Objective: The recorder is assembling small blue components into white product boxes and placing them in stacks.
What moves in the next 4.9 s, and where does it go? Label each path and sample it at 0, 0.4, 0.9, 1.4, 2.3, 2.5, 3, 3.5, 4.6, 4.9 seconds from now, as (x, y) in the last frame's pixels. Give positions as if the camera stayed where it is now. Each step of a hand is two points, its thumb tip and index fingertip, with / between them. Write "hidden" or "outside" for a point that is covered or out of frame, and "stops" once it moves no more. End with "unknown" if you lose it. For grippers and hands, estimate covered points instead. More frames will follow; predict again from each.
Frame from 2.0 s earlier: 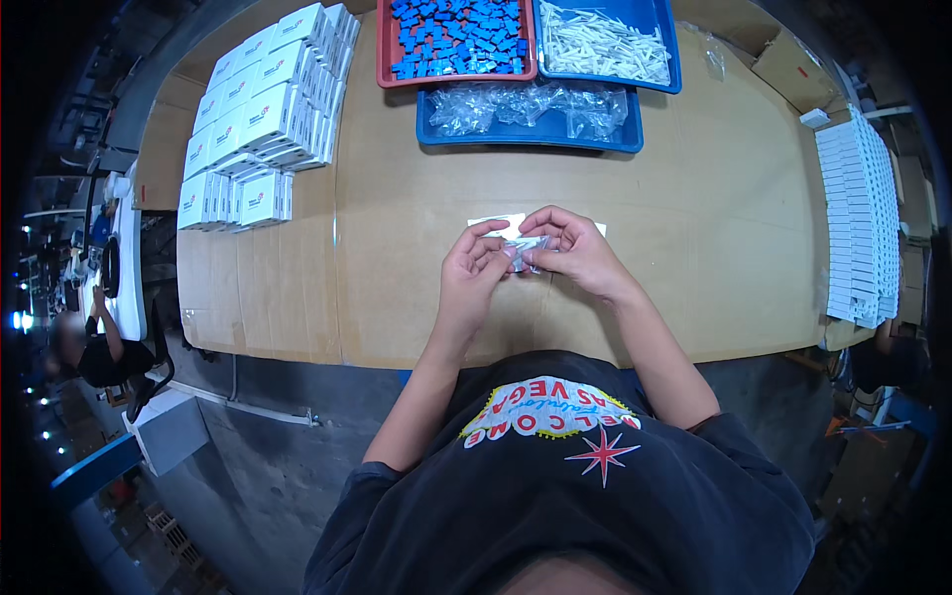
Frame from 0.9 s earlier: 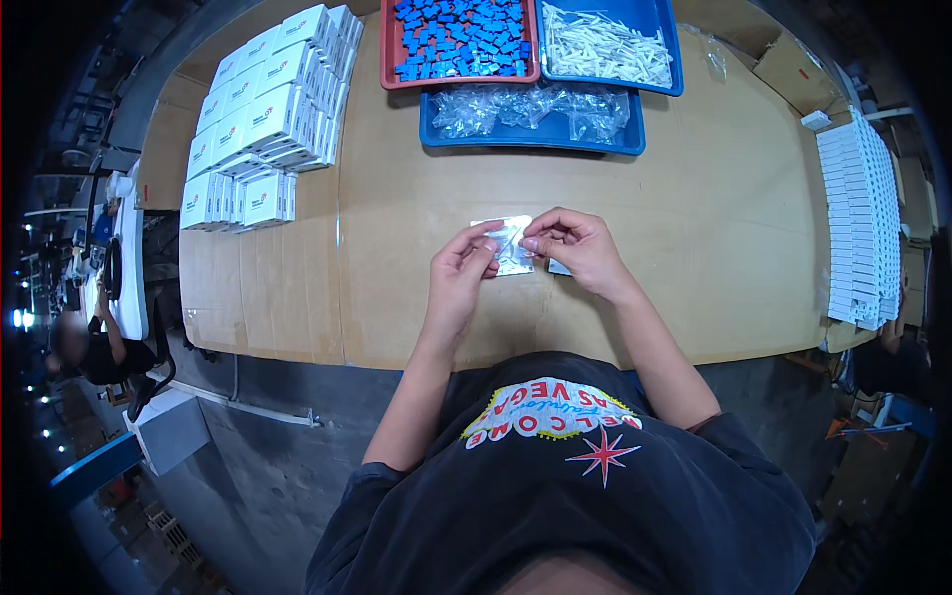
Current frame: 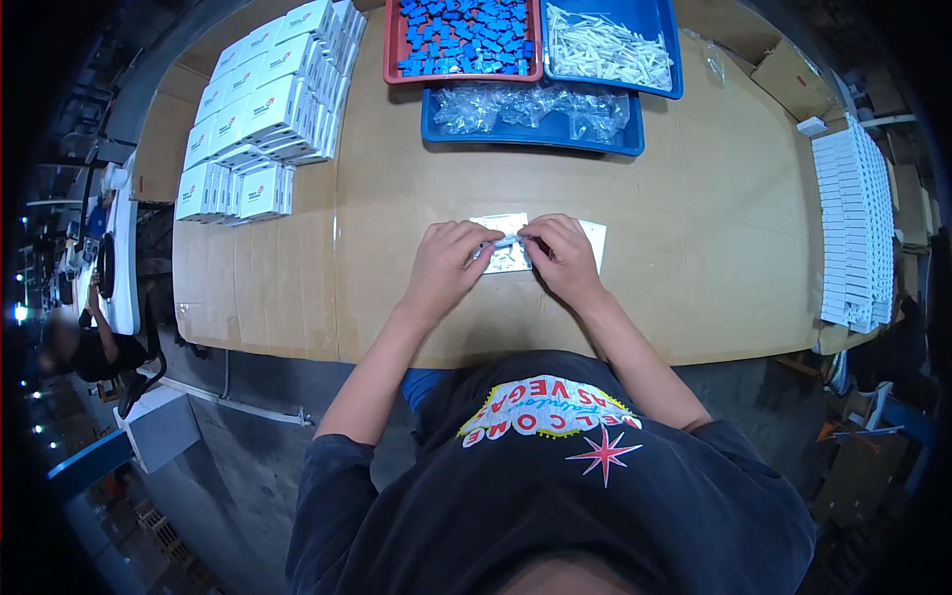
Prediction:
small blue connector: hidden hidden hidden hidden hidden hidden hidden outside (597, 85) (593, 105)
left hand: (492, 253)/(496, 240) (483, 254)/(488, 244) (486, 262)/(489, 250) (495, 276)/(491, 256) (501, 281)/(489, 255) stops
right hand: (528, 242)/(527, 237) (527, 257)/(525, 248) (519, 264)/(523, 254) (521, 264)/(520, 257) (526, 186)/(523, 179) (518, 56)/(517, 53) outside outside (629, 92)/(582, 63) (627, 97)/(579, 82)

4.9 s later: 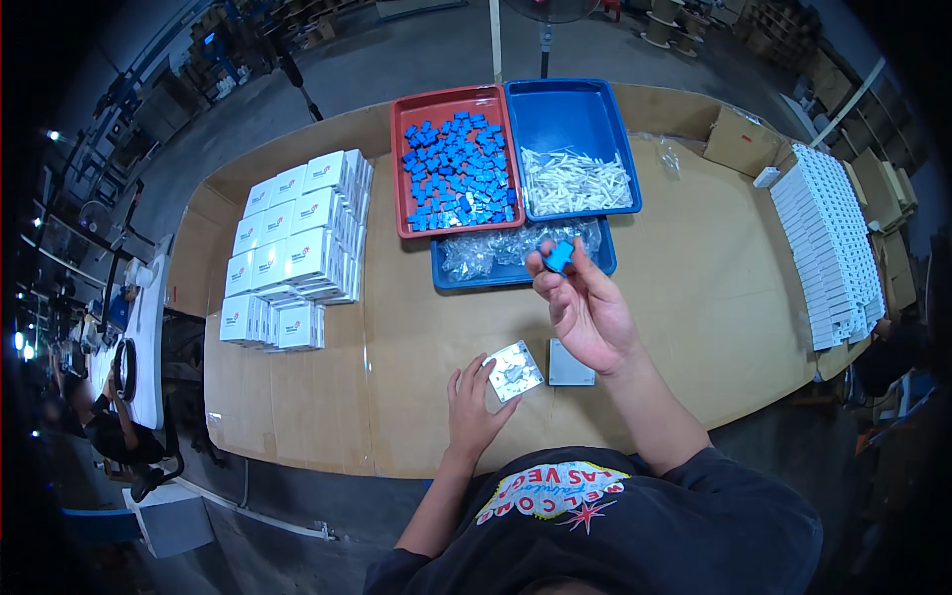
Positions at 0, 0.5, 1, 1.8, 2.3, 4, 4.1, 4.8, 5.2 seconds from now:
small clear bag of screws: (513, 373) (513, 373) (513, 373) (513, 373) (513, 373) (511, 386) (513, 385) (525, 390) (525, 390)
white plastic box base: (512, 370) (513, 369) (506, 377) (502, 376) (510, 369) (511, 386) (514, 386) (526, 390) (526, 391)
white box lid with logo: (571, 363) (571, 363) (571, 363) (571, 363) (556, 365) (566, 304) (566, 304) (520, 361) (518, 366)
small blue connector: (559, 257) (519, 313) (495, 361) (490, 360) (491, 357) (537, 389) (539, 389) (551, 394) (551, 394)
left hand: (516, 399)/(492, 363) (516, 396)/(488, 359) (517, 399)/(483, 358) (517, 397)/(480, 354) (514, 398)/(474, 354) (467, 372)/(523, 364) (470, 372)/(527, 364) (483, 371)/(537, 364) (483, 373)/(531, 361)
right hand: (585, 241)/(548, 241) (522, 313)/(513, 304) (505, 373)/(495, 354) (502, 372)/(495, 359) (542, 361)/(531, 339) (602, 282)/(558, 268) (602, 280)/(557, 267) (529, 354)/(505, 350) (521, 370)/(500, 361)

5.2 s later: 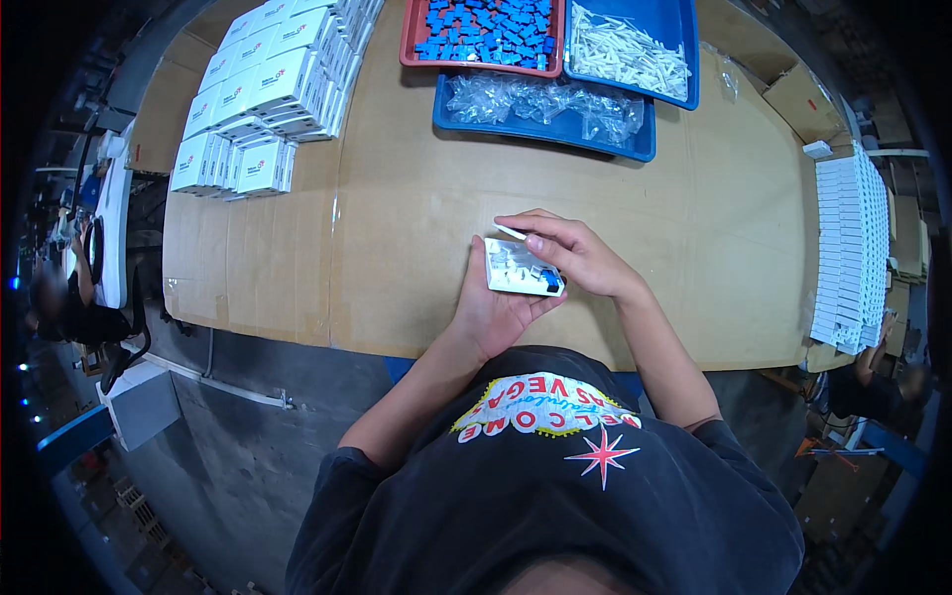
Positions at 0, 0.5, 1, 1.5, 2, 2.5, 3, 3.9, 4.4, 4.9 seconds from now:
white plastic box base: (522, 269) (522, 275) (521, 279) (519, 287) (503, 290) (505, 290) (525, 242) (537, 221) (541, 242) (538, 256)
white box lid with logo: (522, 237) (518, 247) (516, 252) (517, 267) (524, 282) (528, 286) (532, 270) (532, 247) (540, 257) (538, 268)
left hand: (475, 238)/(534, 235) (477, 241)/(535, 234) (480, 242)/(536, 239) (480, 242)/(534, 241) (472, 240)/(529, 239) (486, 244)/(528, 238) (520, 259)/(529, 219) (505, 253)/(503, 215) (530, 276)/(522, 232) (531, 278)/(526, 245)
right hand: (525, 243)/(500, 227) (517, 252)/(495, 240) (517, 256)/(495, 249) (516, 276)/(493, 251) (521, 316)/(493, 256) (528, 325)/(498, 258) (564, 244)/(553, 219) (551, 272)/(556, 229) (554, 273)/(553, 223) (549, 284)/(554, 246)

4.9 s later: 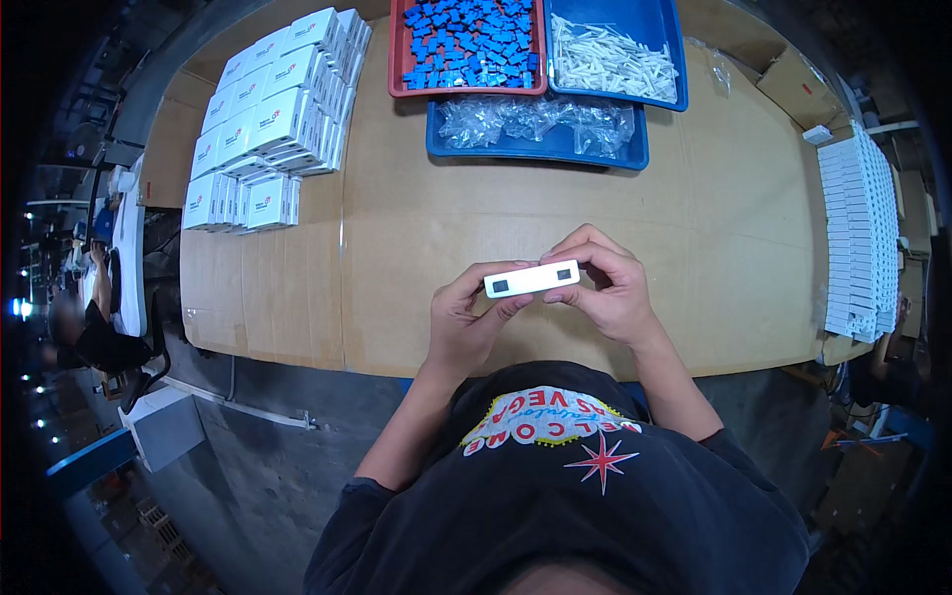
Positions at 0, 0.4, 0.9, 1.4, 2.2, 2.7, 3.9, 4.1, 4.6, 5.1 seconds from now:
white plastic box base: (531, 277) (541, 256) (527, 262) (533, 234) (516, 253) (531, 255) (534, 259) (522, 263) (526, 257) (651, 234)
white box lid with logo: (533, 289) (537, 274) (528, 281) (534, 263) (523, 268) (526, 274) (540, 256) (529, 262) (582, 246) (642, 228)
left hand: (527, 299)/(521, 267) (525, 292)/(512, 257) (522, 289)/(517, 268) (512, 279)/(502, 245) (518, 276)/(510, 241) (511, 284)/(509, 260) (499, 244)/(512, 226) (501, 245)/(512, 225) (525, 248)/(501, 218) (523, 274)/(514, 241)
right hand: (545, 303)/(547, 266) (553, 282)/(556, 241) (541, 291)/(537, 263) (548, 275)/(546, 236) (540, 284)/(539, 245) (535, 283)/(539, 264) (557, 242)/(523, 256) (542, 256)/(519, 263) (545, 283)/(569, 210) (585, 250)/(648, 182)

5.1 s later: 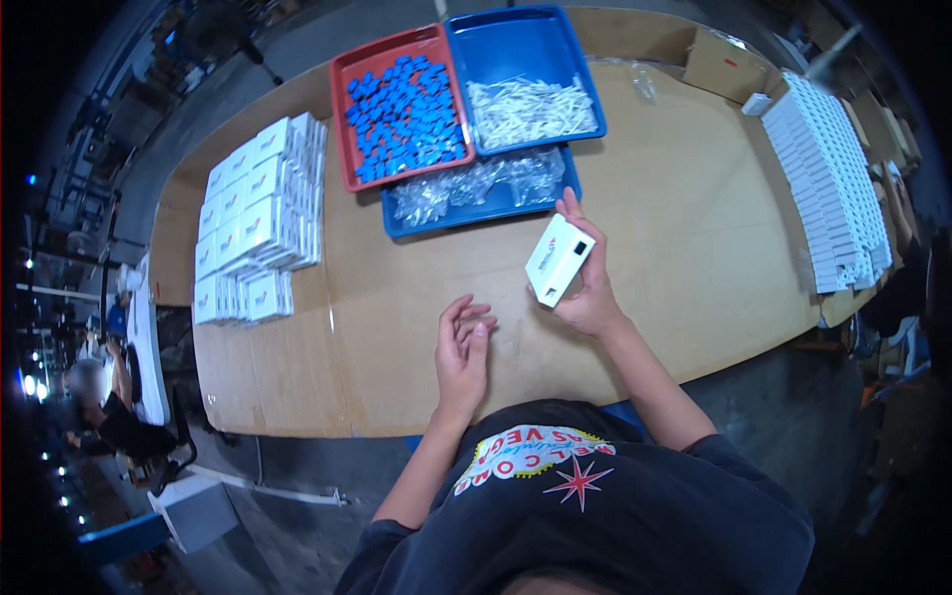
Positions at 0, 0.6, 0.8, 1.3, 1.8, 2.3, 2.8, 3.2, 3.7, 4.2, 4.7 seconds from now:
white plastic box base: (562, 262) (705, 184) (742, 154) (756, 115) (749, 107) stops
white box lid with logo: (556, 259) (702, 180) (740, 150) (755, 112) stops
white product box with logo: hidden hidden hidden hidden hidden hidden hidden hidden hidden (272, 108) (291, 127)
left hand: (482, 325)/(471, 298) (513, 325)/(511, 311) (522, 326)/(520, 308) (514, 336)/(513, 309) (507, 342)/(508, 315) (521, 335)/(517, 310) (528, 322)/(522, 302) (457, 345)/(448, 330) (425, 352)/(411, 338) (433, 355)/(414, 338) (425, 335)/(407, 320)
right hand: (529, 291)/(566, 215) (685, 199)/(721, 174) (725, 157)/(756, 149) (741, 115)/(769, 118) (737, 108)/(758, 112) (737, 116)/(755, 115) (718, 174)/(713, 161) (636, 270)/(632, 263) (500, 157)/(494, 148) (338, 89)/(335, 86) (292, 120)/(296, 112)

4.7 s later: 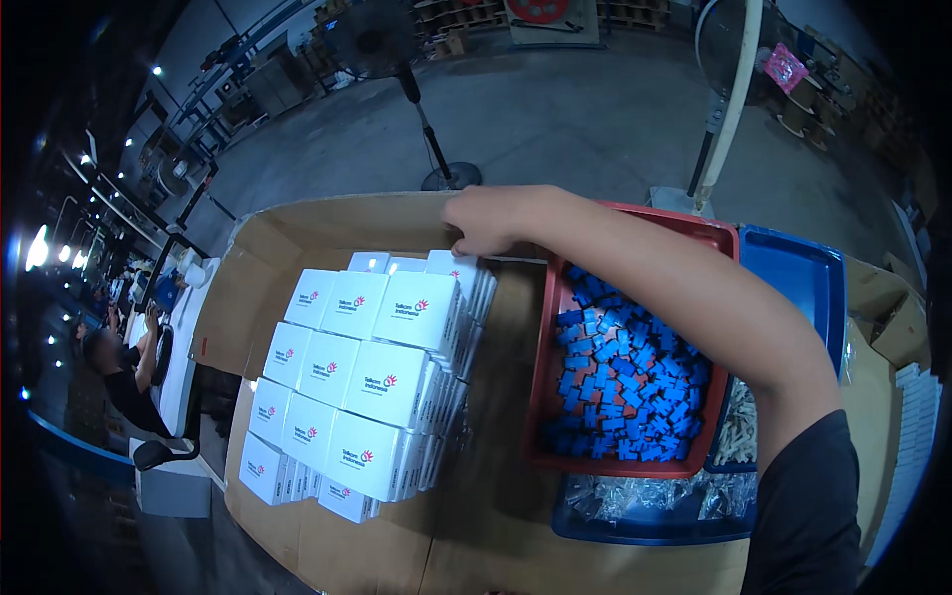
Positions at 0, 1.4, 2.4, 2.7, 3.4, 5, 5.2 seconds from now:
white product box with logo: (452, 268) (734, 517) outside outside outside outside outside
left hand: (524, 575)/(513, 559) outside/(510, 593) outside outside outside outside/(610, 594) outside
right hand: (455, 253)/(463, 235) (705, 475)/(749, 379) outside outside outside outside outside

